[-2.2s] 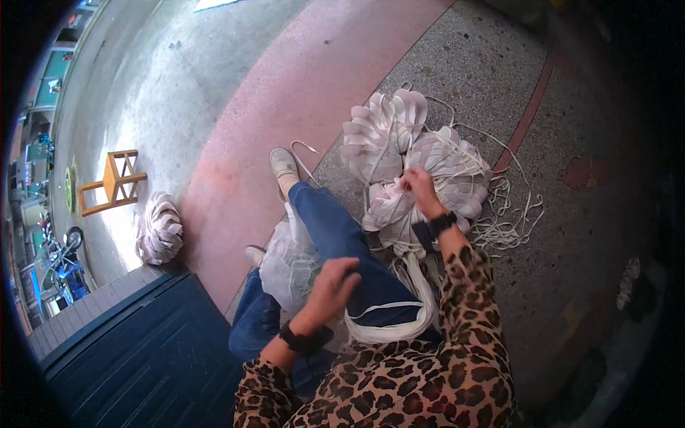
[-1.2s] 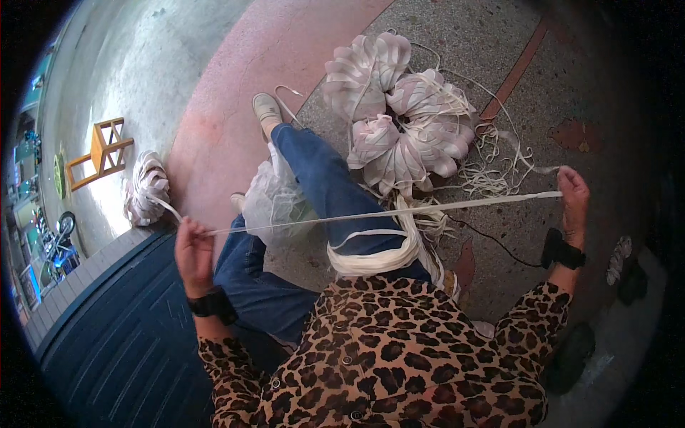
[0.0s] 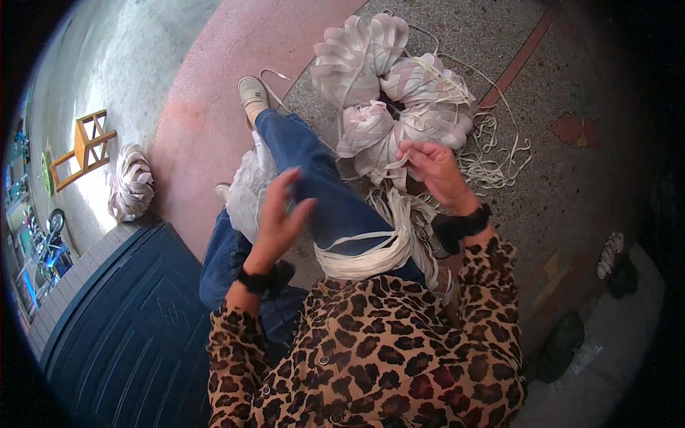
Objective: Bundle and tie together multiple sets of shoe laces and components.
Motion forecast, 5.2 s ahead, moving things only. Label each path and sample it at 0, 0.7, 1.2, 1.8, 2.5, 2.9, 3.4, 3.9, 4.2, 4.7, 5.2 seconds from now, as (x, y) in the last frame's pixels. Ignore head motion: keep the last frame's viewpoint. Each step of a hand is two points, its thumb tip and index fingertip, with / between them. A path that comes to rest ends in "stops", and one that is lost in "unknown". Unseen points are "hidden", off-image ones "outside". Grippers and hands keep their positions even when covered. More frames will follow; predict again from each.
bundle of pale pink shoe uppers: (393, 101) (393, 101) (393, 101) (393, 101) (393, 101) (393, 101) (393, 101) (393, 101) (393, 101) (393, 101) (361, 82)
white shoelace: (400, 163) (414, 208) (420, 231) hidden hidden hidden hidden hidden hidden hidden hidden
white shoelace: (275, 96) (275, 96) (275, 96) (275, 96) (293, 112) (299, 119) (349, 220) (445, 263) (317, 259) hidden hidden
left hand: (311, 202)/(301, 175) (270, 255)/(277, 257) (317, 274)/(320, 270) (287, 250)/(286, 241) (264, 204)/(263, 198) (259, 211)/(255, 200) (283, 253)/(291, 244) (316, 282)/(320, 272) (305, 274)/(307, 265) (279, 251)/(278, 233) (245, 223)/(243, 210)
right hand: (408, 154)/(397, 149) (580, 175)/(578, 168) (491, 207)/(494, 204) (358, 74)/(367, 73) (359, 63)/(366, 65) (358, 63)/(359, 65) (391, 227)/(386, 216) (561, 229)/(567, 229) (464, 179)/(467, 173) (386, 157)/(399, 154) (382, 57)/(373, 69)

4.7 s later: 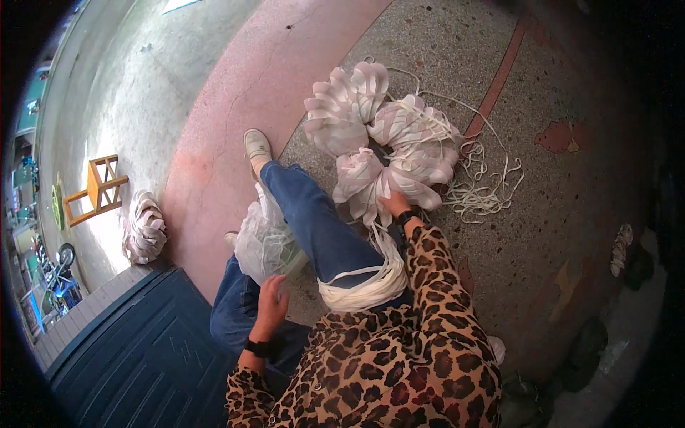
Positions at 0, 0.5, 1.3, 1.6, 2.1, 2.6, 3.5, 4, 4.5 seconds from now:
bundle of pale pink shoe uppers: (383, 141) (343, 134) (199, 219) (224, 230) (214, 212) (224, 223) stops
white shoelace: hidden hidden hidden hidden (229, 314) (343, 312) (460, 298) hidden hidden
white shoelace: hidden hidden hidden hidden hidden hidden (280, 208) (293, 192) (355, 286)
left hand: (285, 292)/(282, 276) (252, 269)/(249, 257) (222, 309)/(208, 293) (201, 309)/(204, 294) (270, 347)/(273, 339) (296, 351)/(302, 341) (322, 312)/(320, 306) (258, 284)/(249, 275) (294, 304)/(297, 298)
right hand: (378, 199)/(390, 194) (348, 115)/(343, 126) (132, 227)/(140, 237) (151, 239)/(157, 247) (175, 288)/(179, 285) (443, 248)/(430, 243) (501, 241)/(506, 231) (264, 232)/(269, 224) (450, 238)/(452, 239)

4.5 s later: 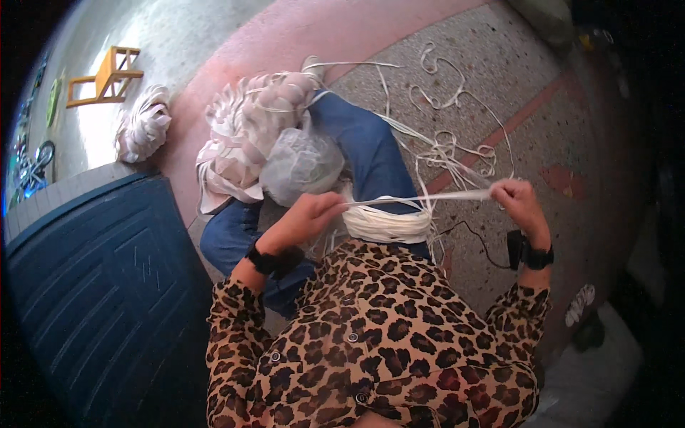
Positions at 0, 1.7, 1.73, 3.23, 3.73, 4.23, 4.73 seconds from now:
small bunch of white shoelaces: (326, 66) (304, 70) (303, 69) (422, 44) (372, 344) outside (399, 314)
left hand: (339, 207)/(340, 204) (275, 168)/(276, 163) (276, 167)/(277, 163) (270, 175)/(273, 167) (307, 259)/(312, 222) (382, 367)/(397, 318) (292, 280)/(298, 277)
right hand: (494, 189)/(493, 193) (314, 88)/(314, 86) (308, 92)/(308, 89) (454, 48)/(455, 41) (407, 262)/(415, 236) (400, 370)/(424, 338) (541, 157)/(537, 146)

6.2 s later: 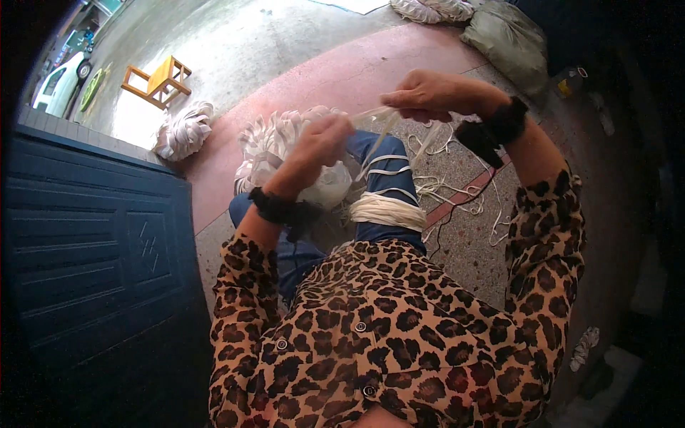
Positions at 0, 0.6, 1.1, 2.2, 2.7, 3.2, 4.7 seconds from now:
small bunch of white shoelaces: (375, 123) (457, 111) (453, 127) (419, 230) (345, 213) hidden hidden
white shoelace: hidden hidden hidden (383, 169) (383, 169) (394, 186) hidden
left hand: (344, 121)/(351, 135) (356, 144)/(361, 153) (318, 138)/(321, 145) (315, 168)/(313, 175) (322, 206)/(318, 212) (384, 187)/(390, 177) (281, 184)/(284, 178)
right hand: (382, 99)/(414, 120) (529, 39)/(509, 48) (600, 106)/(594, 101) (569, 283)/(567, 294) (420, 180)/(418, 164) (408, 185)/(403, 183) (435, 199)/(436, 196)

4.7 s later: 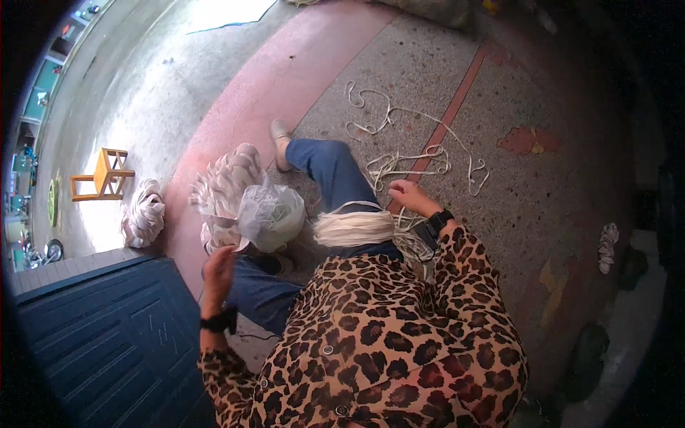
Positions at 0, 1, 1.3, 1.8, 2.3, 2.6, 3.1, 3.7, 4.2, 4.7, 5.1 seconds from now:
tangle of loose white shoelaces: (412, 158) (412, 158) (412, 158) (412, 158) (378, 152) (373, 148) (346, 147) (346, 149) (407, 32) outside (307, 49)
left hand: (231, 258)/(230, 251) (144, 288)/(143, 281) (179, 242)/(180, 238) (213, 231)/(215, 232) (220, 248)/(219, 246) (218, 255)/(217, 253) (214, 256)/(214, 255) (213, 249)/(212, 248) (213, 237)/(213, 235) (222, 186)/(223, 173) (265, 170)/(252, 144)
right hand: (393, 193)/(394, 188) (412, 242)/(415, 245) (402, 210)/(408, 217) (379, 180)/(382, 180) (370, 172)/(387, 168) (365, 163)/(385, 162) (340, 178)/(341, 171) (351, 161)/(350, 163) (389, 5)/(380, 9) outside outside

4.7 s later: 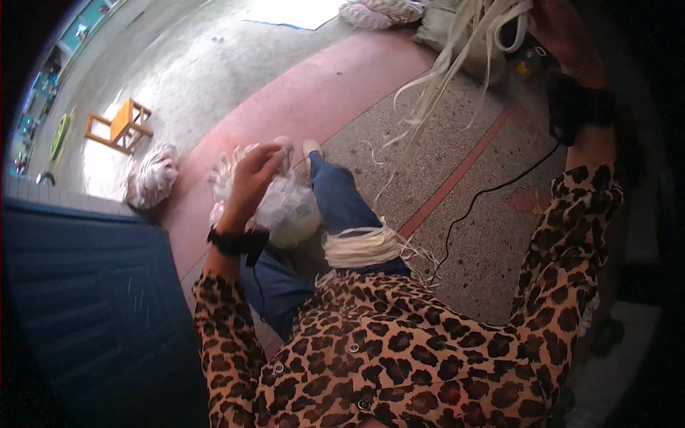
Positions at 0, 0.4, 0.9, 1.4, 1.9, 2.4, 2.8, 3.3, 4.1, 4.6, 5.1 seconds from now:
tangle of loose white shoelaces: (471, 43) (410, 64) (438, 126) (492, 86) (293, 203) (488, 117) (399, 127) (288, 204) (289, 196) (291, 188) (338, 197)
left hand: (280, 160)/(281, 150) (326, 158)/(319, 131) (379, 181)/(401, 202) (210, 156)/(216, 163) (201, 178)/(206, 175) (323, 134)/(337, 133) (330, 164)/(342, 177) (221, 174)/(230, 175) (274, 171)/(285, 168) (272, 138)/(288, 144) (302, 149)/(306, 148)
right hand: outside (482, 7)/(469, 9) (535, 51)/(526, 47) (583, 67)/(577, 60) (572, 110)/(563, 99) (556, 77)/(524, 58) (461, 58)/(436, 58) (502, 102)/(495, 104) (498, 104)/(494, 95) (391, 135)/(401, 144) (341, 160)/(344, 179)

